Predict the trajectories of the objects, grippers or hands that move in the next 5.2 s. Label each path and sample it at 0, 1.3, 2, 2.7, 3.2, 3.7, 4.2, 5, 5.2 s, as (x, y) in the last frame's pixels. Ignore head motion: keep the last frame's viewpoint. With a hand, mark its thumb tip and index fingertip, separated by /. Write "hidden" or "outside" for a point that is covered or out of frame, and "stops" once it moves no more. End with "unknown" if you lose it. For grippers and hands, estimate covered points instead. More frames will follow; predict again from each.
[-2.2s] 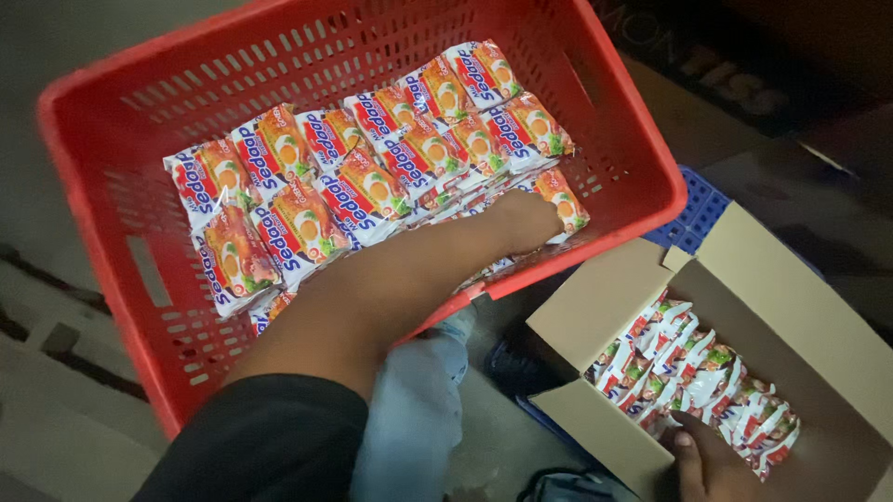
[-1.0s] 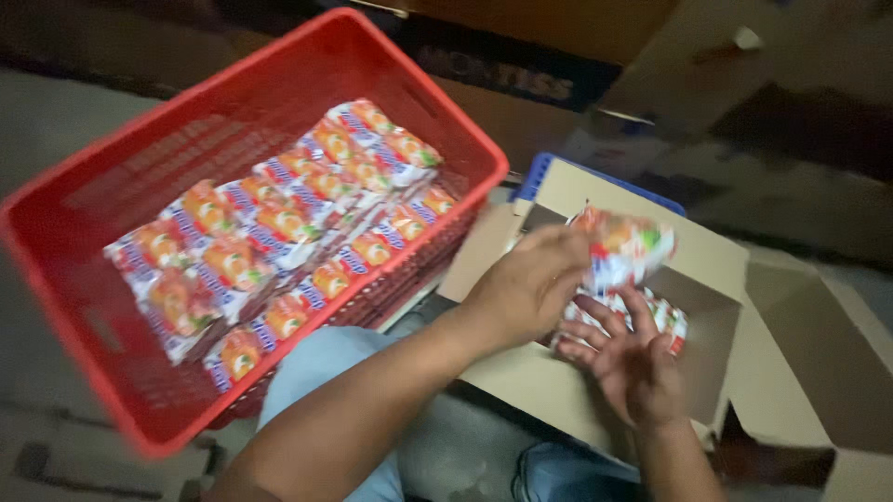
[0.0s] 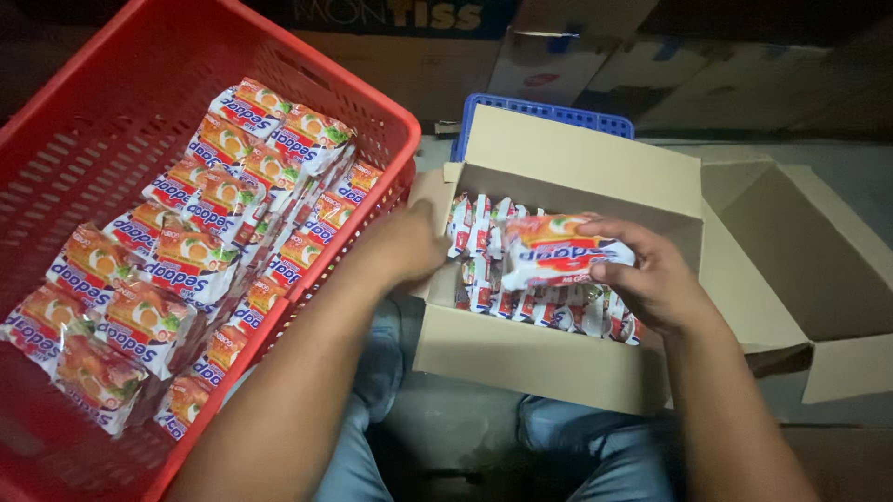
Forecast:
Sedaap instant noodle packet: (562, 252) (454, 291) (452, 294) (449, 297) (458, 286) (458, 286) (458, 286) hidden hidden
Sedaap instant noodle packet: (357, 183) (357, 183) (357, 183) (357, 183) (357, 183) (357, 183) (366, 197) (430, 283) (488, 362)
left hand: (449, 242)/(427, 220) (449, 250)/(433, 215) (436, 260)/(422, 210) (439, 252)/(425, 208) (443, 241)/(419, 228) (327, 165)/(345, 160) (331, 227)/(346, 216) (421, 259)/(427, 251) (494, 343)/(513, 320)
right hand: (585, 275)/(583, 229) (467, 285)/(473, 281) (450, 291)/(457, 282) (453, 286)/(459, 285) (520, 337)/(514, 294) (515, 327)/(515, 299) (519, 326)/(519, 302) (520, 376)/(549, 268) (518, 418)/(519, 339)

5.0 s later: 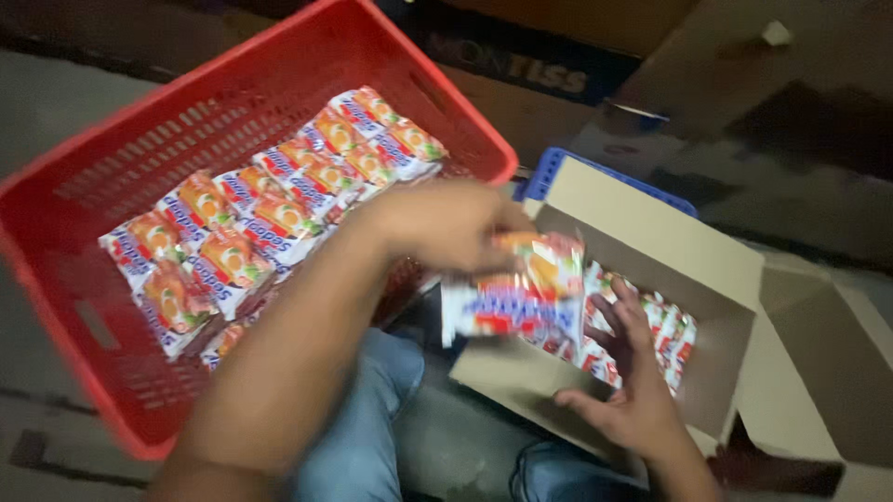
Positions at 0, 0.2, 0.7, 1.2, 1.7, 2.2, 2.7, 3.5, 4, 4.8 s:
open cardboard box of noodle packets: (621, 321) (621, 321) (615, 321) (620, 310) (619, 310) (620, 312) (618, 311) (618, 310) (610, 318) (592, 321)
Sedaap instant noodle packet: (513, 290) (543, 375) (565, 313) (518, 298) (496, 311) stops
left hand: (514, 266)/(515, 263) (555, 358)/(572, 346) (508, 297)/(489, 286) (515, 290)/(503, 285) (509, 285)/(504, 276) (501, 283)/(497, 276) (500, 286)/(493, 281) (507, 281)/(496, 275) (508, 291)/(500, 274) (504, 299)/(489, 278)
right hand: (561, 403)/(617, 308) (556, 437)/(578, 362) (576, 346)/(607, 296) (517, 322)/(513, 283) (509, 315)/(502, 296) (512, 303)/(511, 274) (513, 281)/(515, 266) (502, 277)/(520, 274) (670, 282)/(652, 259) (720, 393)/(759, 345)

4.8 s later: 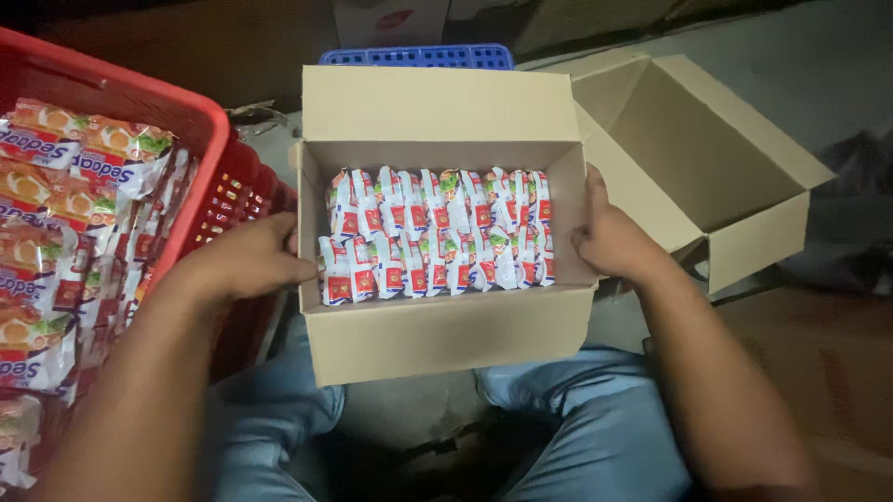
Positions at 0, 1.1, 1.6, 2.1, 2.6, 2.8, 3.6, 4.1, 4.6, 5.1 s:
left hand: (321, 273)/(301, 255) (322, 275)/(299, 261) (328, 268)/(299, 258) (333, 267)/(311, 252) (331, 266)/(314, 251) (327, 270)/(311, 254) (329, 270)/(303, 257) (327, 272)/(300, 257) (327, 266)/(301, 256) (333, 267)/(322, 234)
right hand: (572, 237)/(587, 170) (505, 267)/(478, 257) (461, 268)/(430, 253) (407, 274)/(380, 267) (360, 277)/(343, 266) (407, 246)/(372, 230) (599, 213)/(591, 206) (523, 225)/(521, 205) (486, 228)/(461, 195) (422, 233)/(389, 196)

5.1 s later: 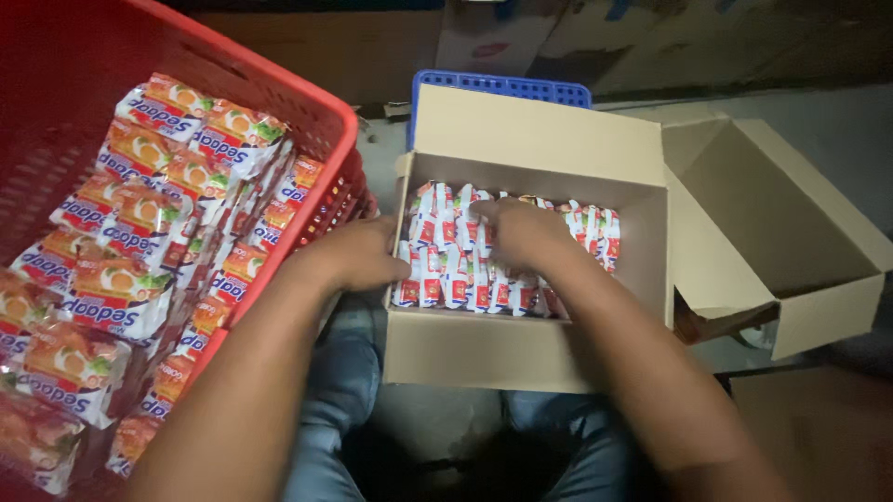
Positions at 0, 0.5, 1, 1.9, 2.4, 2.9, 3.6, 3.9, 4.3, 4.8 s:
open cardboard box of noodle packets: (530, 240) (530, 237) (530, 237) (530, 237) (530, 237) (513, 252) (520, 254) (521, 253) (523, 251) (524, 244)
Sedaap instant noodle packet: hidden hidden (286, 238) (275, 122) (519, 295) (644, 225) (618, 229) (622, 226) (625, 224) (628, 217)
left hand: (419, 270)/(407, 237) (344, 238)/(360, 224) (222, 253)/(239, 237) (175, 111)/(169, 78) (465, 256)/(477, 222) (402, 264)/(410, 222) stops
right hand: (502, 252)/(474, 212) (473, 299)/(470, 283) (479, 343)/(482, 300) (509, 294)/(493, 251) (556, 314)/(544, 264) (659, 256)/(669, 212) (645, 242)/(644, 227) (639, 256)/(636, 226) (636, 271)/(643, 223) (621, 266)/(621, 239)

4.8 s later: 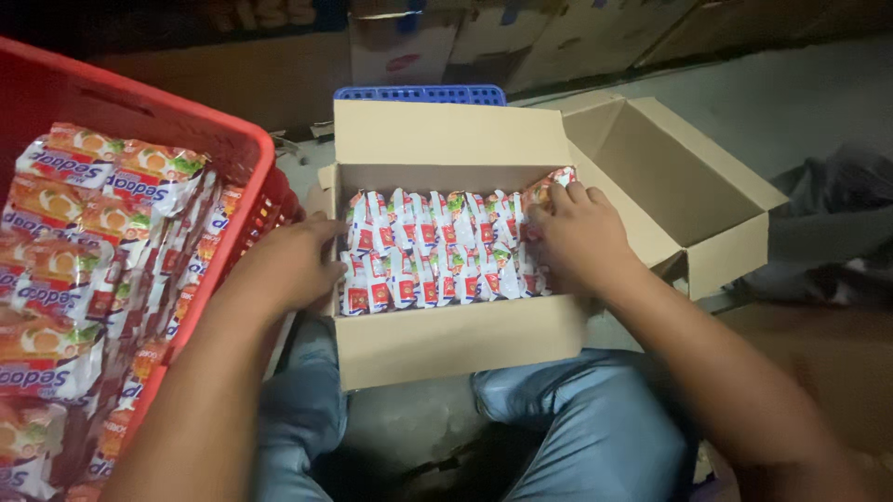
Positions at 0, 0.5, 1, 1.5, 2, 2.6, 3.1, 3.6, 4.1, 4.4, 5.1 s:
Sedaap instant noodle packet: hidden hidden hidden (123, 359) (186, 321) (75, 320) (328, 282) (478, 253) (525, 204) (525, 199) (533, 196)
left hand: (338, 266)/(346, 233) (340, 264)/(346, 229) (346, 264)/(344, 242) (80, 303)/(113, 272) (176, 368)/(187, 353) (51, 323)/(29, 296) (316, 271)/(324, 212) (384, 249)/(382, 226) (351, 237)/(340, 212) stops
right hand: (543, 241)/(540, 217) (555, 227)/(552, 217) (455, 320)/(454, 269) (494, 293)/(482, 258) (453, 232)/(465, 248) (484, 245)/(500, 256) (471, 314)/(466, 227) (491, 295)/(477, 236) (532, 222)/(524, 205) (533, 215)/(525, 202) (539, 219)/(533, 204)

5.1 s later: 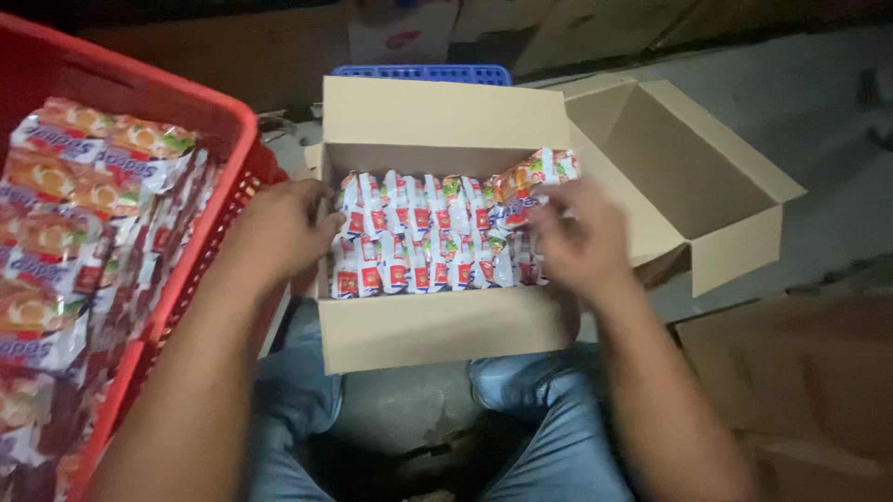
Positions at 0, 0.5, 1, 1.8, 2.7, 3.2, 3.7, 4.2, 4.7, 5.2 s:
open cardboard box of noodle packets: (446, 223) (469, 207) (469, 207) (469, 207) (459, 222) (464, 216) (462, 215) (665, 288) stops
Sedaap instant noodle packet: hidden hidden (185, 348) (57, 308) (515, 183) stops
left hand: (338, 219)/(331, 197) (228, 233)/(242, 187) (157, 417)/(171, 404) outside (343, 220)/(339, 192) (342, 232)/(346, 194) (344, 232)/(343, 198) (69, 242)/(52, 192) (301, 328)/(308, 317) (289, 294)/(302, 301)
right hand: (537, 210)/(532, 193) (421, 305)/(422, 288) (468, 286)/(461, 248) (438, 297)/(428, 263) (519, 216)/(519, 167) (510, 217)/(504, 190) (469, 236)/(480, 194) (415, 322)/(405, 281) (606, 362)/(611, 333) (589, 364)/(600, 319)

